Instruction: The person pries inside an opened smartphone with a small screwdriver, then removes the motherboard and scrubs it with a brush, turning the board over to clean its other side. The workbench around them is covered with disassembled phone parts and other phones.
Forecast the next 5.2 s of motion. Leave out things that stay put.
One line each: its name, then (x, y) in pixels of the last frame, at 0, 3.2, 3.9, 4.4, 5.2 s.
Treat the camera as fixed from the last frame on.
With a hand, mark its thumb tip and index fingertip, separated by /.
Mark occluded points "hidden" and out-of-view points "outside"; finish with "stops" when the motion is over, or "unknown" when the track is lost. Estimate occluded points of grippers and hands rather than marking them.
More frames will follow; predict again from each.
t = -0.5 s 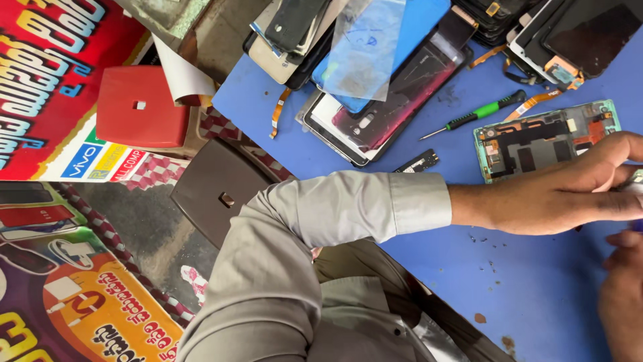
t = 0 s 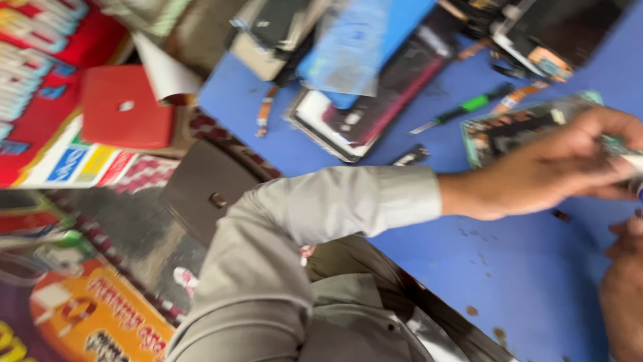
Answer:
green phone motherboard: (627, 157) (634, 158) outside outside outside
blue and white toothbrush: (638, 191) hidden outside outside outside
left hand: outside (629, 145)/outside outside outside outside

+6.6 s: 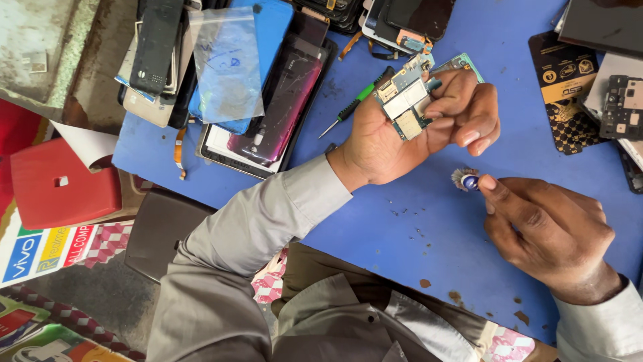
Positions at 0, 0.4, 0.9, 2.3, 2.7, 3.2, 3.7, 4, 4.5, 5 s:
green phone motherboard: (407, 98) (436, 106) (453, 126) (501, 140) (496, 137) (493, 144) (465, 117) (468, 118) (473, 120) (461, 121)
blue and white toothbrush: (471, 182) (490, 171) (520, 158) (458, 162) (481, 149) (466, 159) (494, 151) (513, 134) (527, 150) (629, 158)
left hand: (411, 74)/(417, 121) (389, 49)/(472, 122) (414, 58)/(512, 89) (448, 106)/(540, 124) (418, 103)/(531, 126) (419, 105)/(528, 137) (378, 70)/(496, 90) (383, 73)/(497, 100) (396, 73)/(501, 100) (391, 55)/(504, 93)
right hand: (493, 196)/(484, 175) (508, 183)/(510, 161) (525, 171)/(538, 144) (482, 184)/(477, 163) (494, 169)/(493, 145) (488, 180)/(483, 159) (510, 170)/(512, 144) (517, 157)/(513, 138) (528, 160)/(549, 136) (603, 174)/outside

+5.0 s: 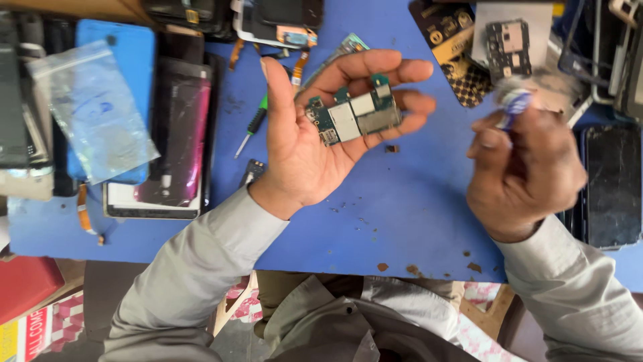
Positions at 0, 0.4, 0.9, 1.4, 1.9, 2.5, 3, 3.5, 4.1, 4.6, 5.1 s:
green phone motherboard: (355, 114) (312, 139) (297, 160) (322, 136) (315, 148) (341, 126) (366, 129) (364, 119) (373, 106) hidden hidden
blue and white toothbrush: (511, 107) (531, 73) (521, 54) (489, 73) (465, 83) (429, 141) (404, 122) (405, 116) (370, 142) hidden hidden
left hand: (261, 66)/(387, 75) (169, 94)/(361, 76) (122, 131)/(369, 92) (190, 98)/(383, 77) (179, 137)/(395, 135) (226, 110)/(396, 76) (284, 108)/(423, 84) (300, 89)/(408, 74) (313, 93)/(399, 67) unknown
right hand: (497, 126)/(532, 98) (514, 95)/(546, 63) (500, 80)/(533, 43) (477, 91)/(501, 56) (453, 99)/(478, 69) (428, 146)/(440, 123) (417, 138)/(414, 116) (416, 136)/(409, 113) (392, 155)/(379, 134) unknown

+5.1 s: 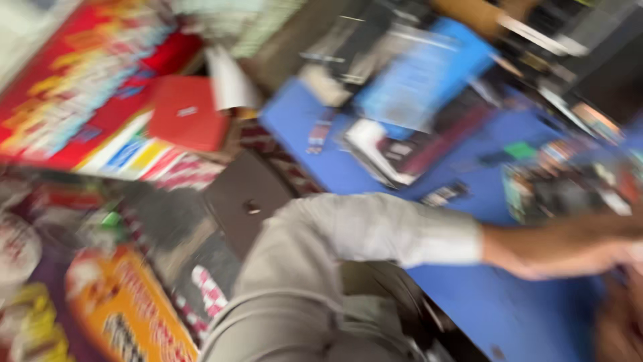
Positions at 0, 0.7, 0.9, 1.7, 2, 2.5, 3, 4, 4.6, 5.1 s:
green phone motherboard: hidden outside outside outside outside outside outside outside outside (641, 236)
blue and white toothbrush: hidden (616, 268) outside (624, 273) (596, 268) (628, 265) (611, 260) outside outside outside
left hand: (635, 225)/outside outside outside (639, 204)/outside (629, 198)/outside (591, 160)/outside (588, 160)/outside (585, 150)/outside (582, 139)/outside (594, 153)/outside
right hand: (587, 263)/(599, 235) outside outside (630, 298)/outside (611, 299)/(628, 273) (637, 284)/outside (637, 291)/outside outside outside outside

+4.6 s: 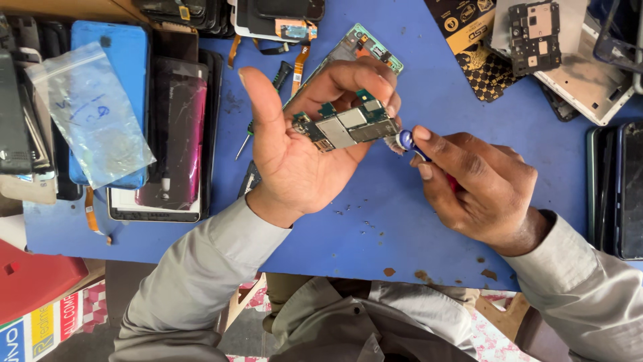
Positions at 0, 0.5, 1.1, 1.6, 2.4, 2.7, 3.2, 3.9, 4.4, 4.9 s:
green phone motherboard: (347, 125) (355, 125) (384, 124) (385, 129) (358, 114) (363, 121) (376, 138) (426, 105) (407, 74) (415, 98)
blue and white toothbrush: (409, 143) (421, 137) (389, 137) (396, 131) (399, 123) (376, 151) (448, 111) (500, 89) (419, 103) (474, 105)
left hand: (238, 77)/(363, 118) (261, 80)/(380, 107) (317, 99)/(414, 92) (324, 109)/(425, 96) (284, 82)/(395, 87) (283, 86)/(400, 93) (298, 67)/(388, 89) (392, 112)/(411, 104) (377, 99)/(390, 86) (392, 115)/(406, 106)
right hand: (424, 155)/(424, 126) (429, 151)/(429, 122) (411, 149)/(404, 124) (416, 154)/(408, 130) (416, 143)/(410, 118) (401, 155)/(401, 145) (441, 131)/(462, 96) (482, 120)/(509, 75) (438, 130)/(424, 108) (473, 131)/(476, 96)

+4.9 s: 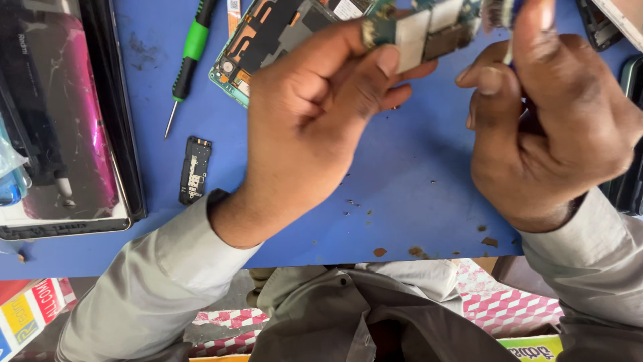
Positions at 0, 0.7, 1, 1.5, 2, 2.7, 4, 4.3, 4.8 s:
green phone motherboard: (424, 28) (400, 4) (429, 6) (449, 18) (461, 22) outside (423, 5) (427, 2) (421, 4)
blue and white toothbrush: (510, 35) (464, 41) (416, 53) (434, 36) (407, 64) (385, 75) (426, 86) (429, 80) (434, 80)
left hand: (389, 59)/(407, 43) (341, 33)/(369, 27) (370, 60)/(381, 6) (350, 68)/(401, 26) (380, 71)/(405, 33) (325, 25)/(364, 3) (374, 52)/(395, 31) (379, 52)/(398, 32) (371, 48)/(398, 31)
right hand: (499, 75)/(523, 20) (487, 82)/(496, 40) (454, 81)/(439, 57) (473, 87)/(450, 56) (464, 94)/(432, 70) (426, 99)/(399, 72) (433, 120)/(406, 83) (436, 116)/(413, 69) (434, 114)/(420, 66)

